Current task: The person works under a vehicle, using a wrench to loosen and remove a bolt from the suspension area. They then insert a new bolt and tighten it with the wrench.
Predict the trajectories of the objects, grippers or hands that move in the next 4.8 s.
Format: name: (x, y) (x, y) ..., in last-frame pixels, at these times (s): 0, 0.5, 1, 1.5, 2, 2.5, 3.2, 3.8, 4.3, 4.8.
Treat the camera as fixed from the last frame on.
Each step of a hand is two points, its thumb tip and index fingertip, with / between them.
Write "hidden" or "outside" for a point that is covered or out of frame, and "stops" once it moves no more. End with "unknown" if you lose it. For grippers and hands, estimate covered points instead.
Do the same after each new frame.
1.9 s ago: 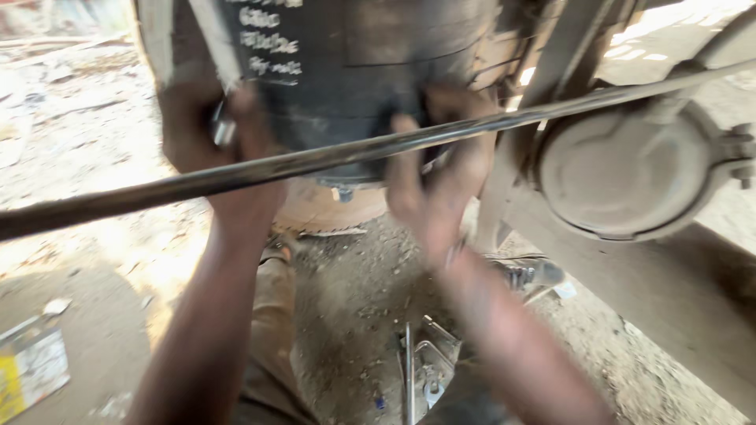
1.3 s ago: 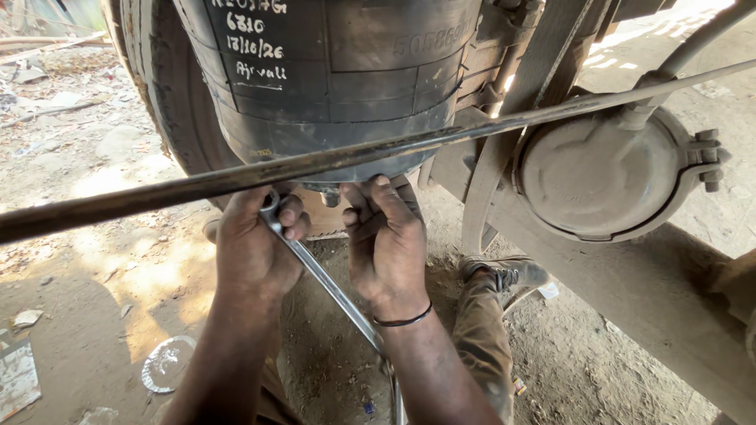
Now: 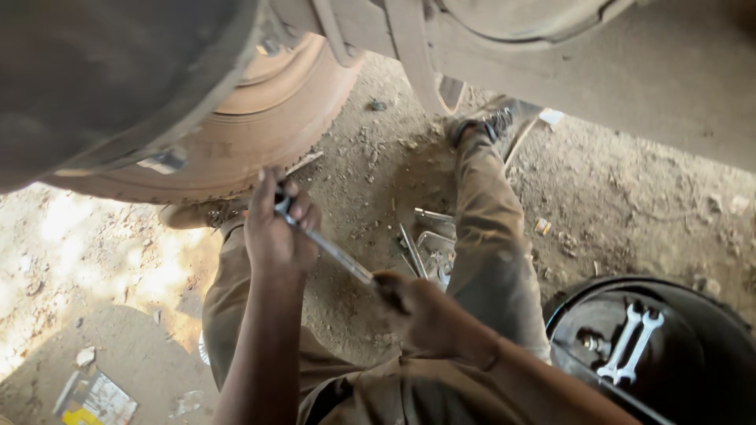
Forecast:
long silver ring wrench: (337, 254) (359, 156) (384, 90) (385, 117) (348, 169) (278, 177) (400, 106) (325, 184) (414, 69) (338, 188)
silver hex bolt fitting: (165, 161) (165, 161) (247, 49) (246, 43) (242, 49) (244, 49) (262, 49) (268, 51) (275, 48) (272, 46)
left hand: (260, 175)/(279, 179) (251, 59)/(301, 46) (246, 54)/(281, 34) (241, 52)/(279, 37) (233, 51)/(271, 39) (250, 45)/(278, 54) (245, 54)/(280, 43) (254, 53)/(296, 54) (255, 64)/(295, 46) (247, 52)/(293, 58)
right hand: (375, 310)/(363, 288) (406, 226)/(402, 189) (450, 109)/(442, 102) (441, 162)/(451, 129) (424, 238)/(417, 240) (258, 326)/(237, 313) (482, 136)/(501, 101) (373, 280)/(372, 259) (501, 79)/(503, 82) (370, 279)/(379, 260)

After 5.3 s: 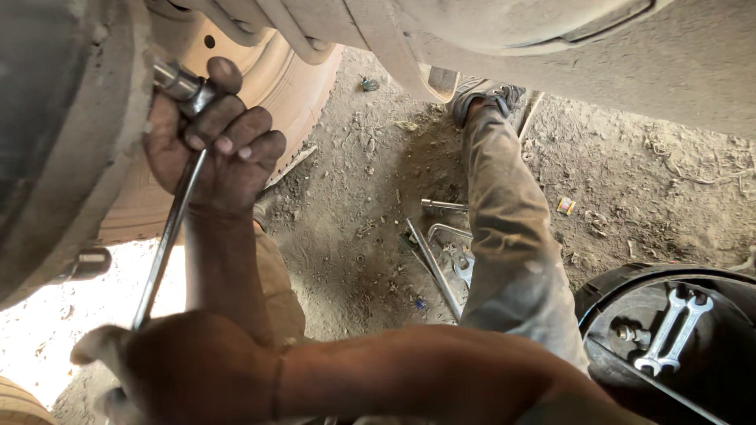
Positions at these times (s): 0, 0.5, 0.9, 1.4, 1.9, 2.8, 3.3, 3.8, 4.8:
long silver ring wrench: (169, 236) (245, 248) (441, 186) (342, 272) (280, 263) (211, 103) (203, 94) (311, 188) (229, 102)
silver hex bolt fitting: (174, 80) (177, 81) (171, 88) (171, 88) (171, 88) (193, 88) (190, 83) (137, 91) (213, 85)
left hand: (162, 80)/(215, 90) (160, 83)/(209, 79) (176, 115)/(220, 102) (327, 255)/(336, 259) (278, 283)/(302, 269) (183, 125)/(170, 116) (166, 166)/(151, 159) (472, 299)/(478, 247) (174, 163)/(161, 160)
right hand: (127, 402)/(113, 354) (289, 365)/(266, 337) (505, 245)/(504, 236) (367, 341)/(366, 334) (273, 211)/(281, 165) (176, 106)/(198, 66) (174, 110)/(189, 69) (197, 112)/(182, 123) (203, 110)/(215, 82)

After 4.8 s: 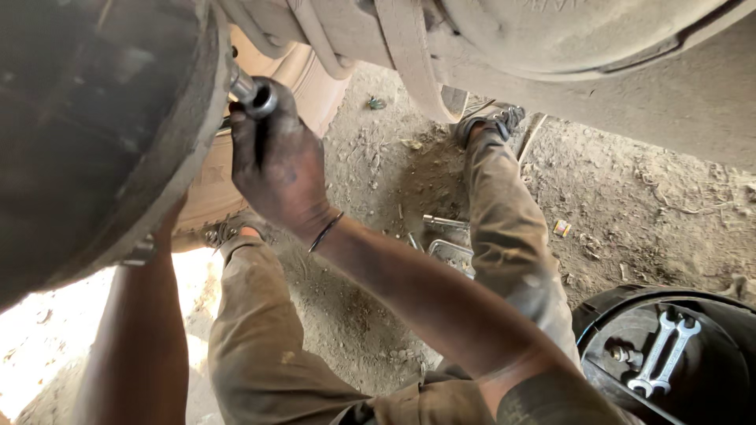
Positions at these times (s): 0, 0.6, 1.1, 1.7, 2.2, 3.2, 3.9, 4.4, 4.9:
long silver ring wrench: (257, 104) (239, 100) (259, 246) (320, 238) (239, 99) (325, 224) (379, 174) (226, 247) (236, 243)
silver hex bolt fitting: (242, 86) (228, 90) (228, 77) (222, 84) (233, 84) (221, 90) (222, 79) (234, 84) (232, 84)
left hand: (193, 159)/(180, 155) (212, 149)/(182, 131) (328, 378)/(301, 333) (385, 338)/(391, 329) (167, 192)/(155, 191) (383, 362)/(403, 350) (242, 114)/(262, 92) (205, 102)/(274, 71) (204, 98)/(267, 50)
right hand: (242, 109)/(254, 84) (225, 111)/(256, 67) (241, 128)/(223, 103) (281, 156)/(272, 140) (222, 128)/(244, 84) (380, 319)/(391, 315) (452, 211)/(454, 211) (197, 366)/(195, 376) (216, 372)/(216, 390)

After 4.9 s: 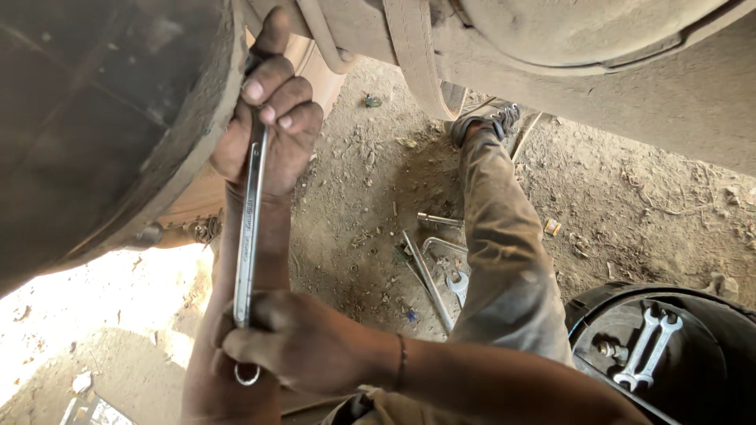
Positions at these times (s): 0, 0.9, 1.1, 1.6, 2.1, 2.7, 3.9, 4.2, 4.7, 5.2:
long silver ring wrench: (249, 224) (317, 219) (258, 229) (358, 203) (374, 94) (251, 243) (386, 100) (314, 214) (366, 159) (297, 222)
silver hex bolt fitting: (246, 69) (244, 68) (249, 72) (251, 78) (252, 83) (252, 81) (246, 69) stops
left hand: (221, 81)/(284, 36) (231, 85)/(269, 93) (236, 84)/(262, 104) (197, 107)/(254, 81) (224, 107)/(258, 60) (229, 101)/(269, 104) (231, 89)/(265, 43) (229, 93)/(268, 71) (229, 93)/(264, 58) (229, 96)/(266, 78)
right hand: (228, 351)/(227, 370) (373, 339)/(348, 273) (252, 363)/(246, 362) (391, 245)/(391, 255) (485, 91)/(494, 92) (245, 375)/(254, 381) (495, 130)/(508, 145) (370, 327)/(351, 307) (443, 194)/(454, 189) (373, 338)/(344, 320)

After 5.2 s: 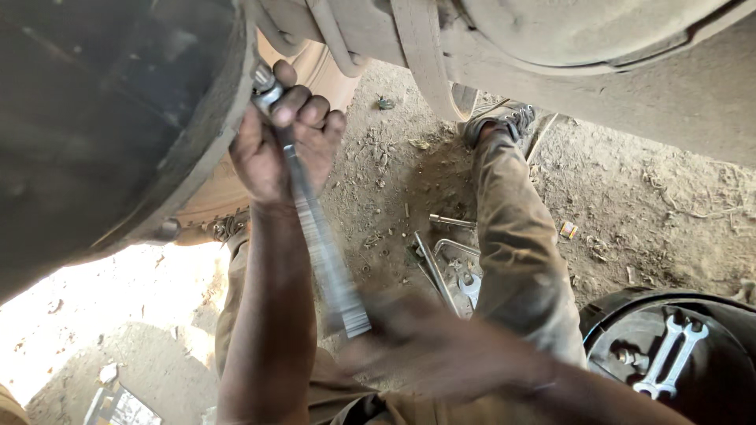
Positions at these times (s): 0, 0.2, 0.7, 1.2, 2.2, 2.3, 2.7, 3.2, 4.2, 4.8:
long silver ring wrench: (312, 227) (250, 242) (361, 207) (330, 227) (403, 104) (391, 172) (266, 247) (399, 192) (266, 259) (401, 113)
silver hex bolt fitting: (262, 78) (255, 83) (257, 87) (255, 79) (262, 77) (259, 90) (283, 90) (272, 95) (278, 88) (276, 91)
left hand: (248, 103)/(284, 86) (245, 104)/(282, 95) (239, 98)/(277, 78) (251, 102)/(291, 81) (255, 100)/(285, 61) (245, 111)/(277, 85) (251, 112)/(288, 99) (228, 130)/(267, 88) (243, 117)/(290, 106) (244, 121)/(279, 88)
right hand: (385, 344)/(356, 324) (229, 362)/(225, 360) (408, 271)/(414, 275) (392, 348)/(377, 337) (516, 129)/(517, 141) (483, 222)/(470, 229) (240, 381)/(245, 403) (491, 277)/(500, 258) (227, 407)/(240, 423) (522, 124)/(521, 146)

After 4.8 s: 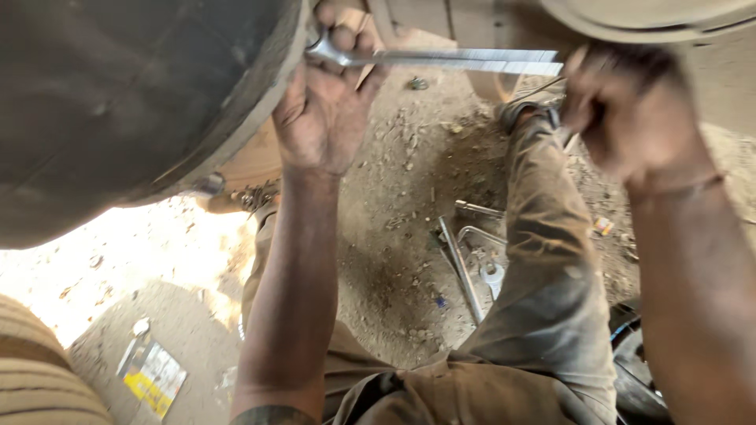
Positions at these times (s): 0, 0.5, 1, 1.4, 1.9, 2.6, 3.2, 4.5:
long silver ring wrench: (455, 60) (305, 194) (443, 139) (458, 81) (310, 195) (472, 77) (431, 257) (442, 310)
silver hex bolt fitting: (315, 42) (307, 40) (294, 34) (294, 36) (303, 43) (306, 37) (296, 41) hidden
left hand: (289, 60)/(328, 24) (303, 35)/(347, 21) (288, 28)/(326, 17) (289, 37)/(334, 19) (319, 37)/(349, 20) (296, 30)/(336, 15) (352, 201)/(383, 198) (125, 219)/(207, 162)
right hand: (587, 81)/(583, 107) (277, 337)/(269, 342) (515, 253)/(504, 249) (549, 98)/(558, 105) (270, 335)/(283, 336) (570, 113)/(566, 122) (469, 294)/(471, 302) (446, 328)/(458, 339)

